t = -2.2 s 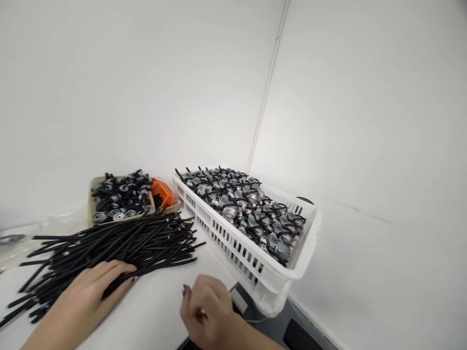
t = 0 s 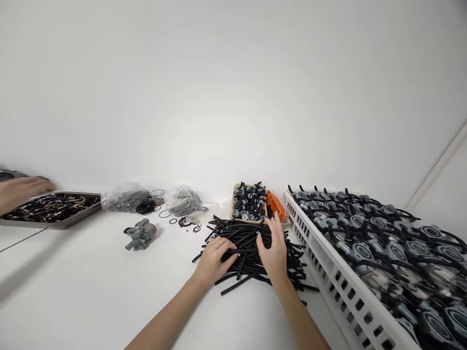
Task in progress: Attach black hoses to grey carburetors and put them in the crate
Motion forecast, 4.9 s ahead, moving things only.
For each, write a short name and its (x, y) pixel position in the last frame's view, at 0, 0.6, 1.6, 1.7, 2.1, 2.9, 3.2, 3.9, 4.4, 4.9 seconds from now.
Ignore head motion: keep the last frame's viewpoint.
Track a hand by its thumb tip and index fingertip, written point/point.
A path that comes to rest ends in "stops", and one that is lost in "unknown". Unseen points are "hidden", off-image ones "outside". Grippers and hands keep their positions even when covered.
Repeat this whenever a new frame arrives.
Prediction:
grey metal carburetor: (142, 234) (142, 234) (145, 243) (158, 254) (250, 331) (255, 307) stops
left hand: (236, 253)/(237, 252) (204, 232)/(207, 231) (136, 241)/(134, 247) unknown
right hand: (263, 233)/(265, 219) (280, 231)/(279, 247) (271, 233)/(264, 237) (271, 234)/(263, 239) (271, 234)/(264, 241) (268, 234)/(263, 241) (265, 236)/(260, 244) stops

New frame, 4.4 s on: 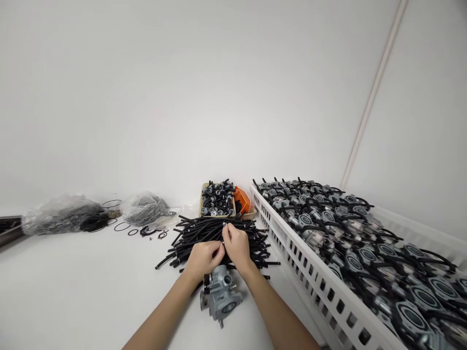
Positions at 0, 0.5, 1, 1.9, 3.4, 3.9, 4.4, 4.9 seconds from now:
grey metal carburetor: (222, 295) (222, 295) (222, 295) (222, 295) (222, 295) (219, 285) (223, 297) (223, 291)
left hand: (221, 246)/(219, 260) (221, 245)/(218, 259) (221, 244)/(219, 256) (221, 243)/(222, 237) (209, 243)/(213, 239) (220, 301)/(205, 269) (235, 323)/(220, 286) (235, 321)/(219, 280)
right hand: (226, 225)/(224, 237) (226, 225)/(224, 238) (226, 226)/(225, 238) (217, 197)/(215, 193) (246, 280)/(248, 265) (253, 283)/(253, 272) (255, 281)/(255, 269) (252, 285)/(252, 268)

